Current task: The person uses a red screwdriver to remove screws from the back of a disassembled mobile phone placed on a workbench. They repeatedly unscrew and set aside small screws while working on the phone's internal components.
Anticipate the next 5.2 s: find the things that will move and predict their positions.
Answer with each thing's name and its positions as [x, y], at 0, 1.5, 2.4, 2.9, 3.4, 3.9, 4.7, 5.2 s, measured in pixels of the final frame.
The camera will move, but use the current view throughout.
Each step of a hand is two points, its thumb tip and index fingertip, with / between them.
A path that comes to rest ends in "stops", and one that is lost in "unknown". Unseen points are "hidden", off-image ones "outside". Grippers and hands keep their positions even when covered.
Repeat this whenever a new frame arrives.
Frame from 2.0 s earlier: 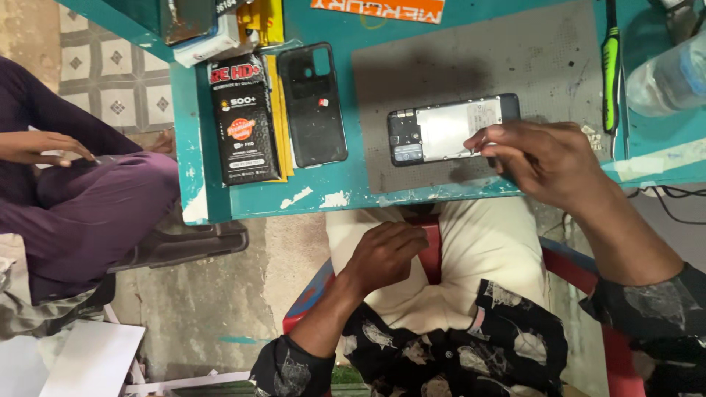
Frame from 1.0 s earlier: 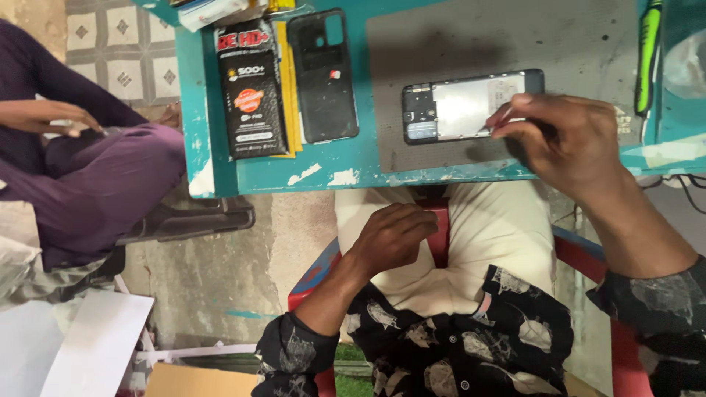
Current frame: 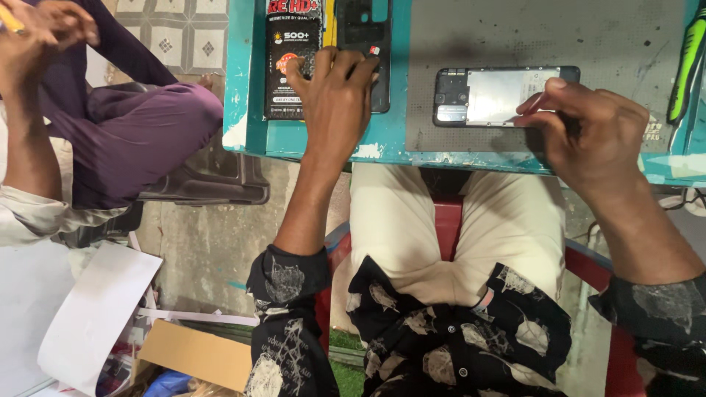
red precision screwdriver: [535, 104] [550, 101] [565, 133] [491, 189] [494, 199] [499, 208] [499, 211] [476, 207]
left hand: [371, 75]/[375, 61] [453, 216]/[453, 205] [443, 212]/[447, 200] [444, 211]/[444, 197] [436, 214]/[425, 201] [435, 213]/[423, 202] [439, 216]/[426, 204] [440, 216]/[432, 205]
right hand: [525, 108]/[553, 86] [524, 114]/[574, 84] [528, 146]/[602, 113] [479, 205]/[489, 173] [531, 192]/[479, 197] [542, 207]/[482, 203] [545, 211]/[480, 206] [472, 222]/[498, 204]

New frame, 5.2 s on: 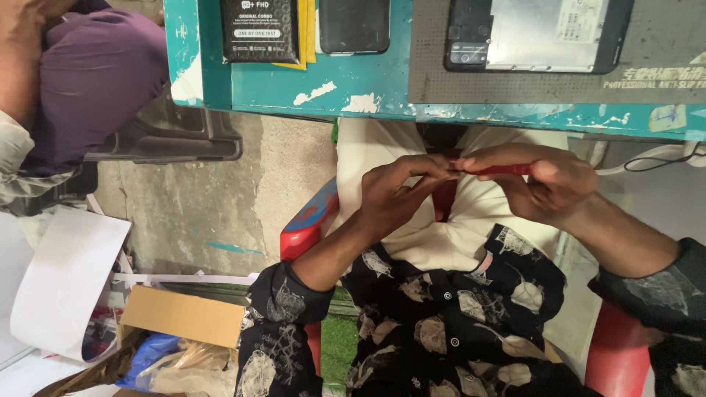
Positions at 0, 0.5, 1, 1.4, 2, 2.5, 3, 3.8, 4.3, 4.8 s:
red precision screwdriver: [499, 170] [588, 78] outside [580, 9] [564, 21] [554, 27] [573, 20] [553, 22] [556, 16] [552, 23]
left hand: [446, 178]/[437, 166] [498, 115]/[509, 98] [455, 63]/[499, 38] [456, 80]/[495, 56] [455, 74]/[493, 52] [450, 82]/[482, 81] [438, 195]/[447, 193] [424, 193]/[436, 189] stops
right hand: [488, 186]/[533, 166] [539, 101]/[663, 57] [564, 12]/outside [560, 23]/outside [547, 25]/outside [526, 45]/outside [538, 49]/outside [550, 41]/outside [529, 44]/outside [534, 45]/outside

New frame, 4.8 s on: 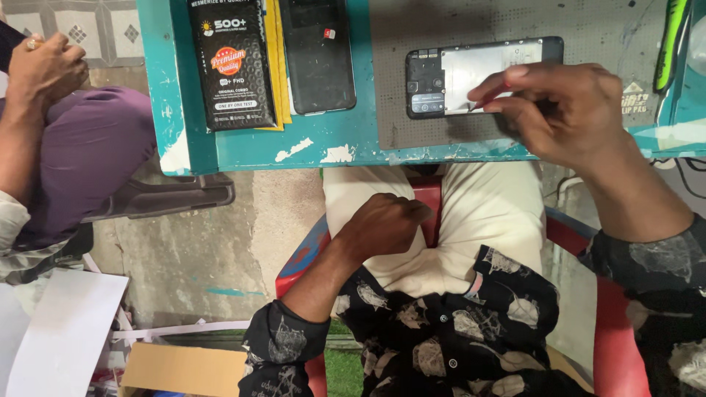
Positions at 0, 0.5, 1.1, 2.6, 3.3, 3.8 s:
red precision screwdriver: [492, 94] [505, 86] [504, 91] [498, 87] stops
left hand: [406, 226]/[414, 223] [409, 223]/[426, 217] [310, 51]/[317, 34] [416, 195]/[402, 195] [420, 204]/[411, 198] [423, 206]/[416, 195]
right hand: [481, 107]/[515, 65] [478, 103]/[530, 56] [503, 82]/[536, 58] [492, 101]/[529, 65] [488, 98]/[514, 57] [477, 101]/[512, 54]

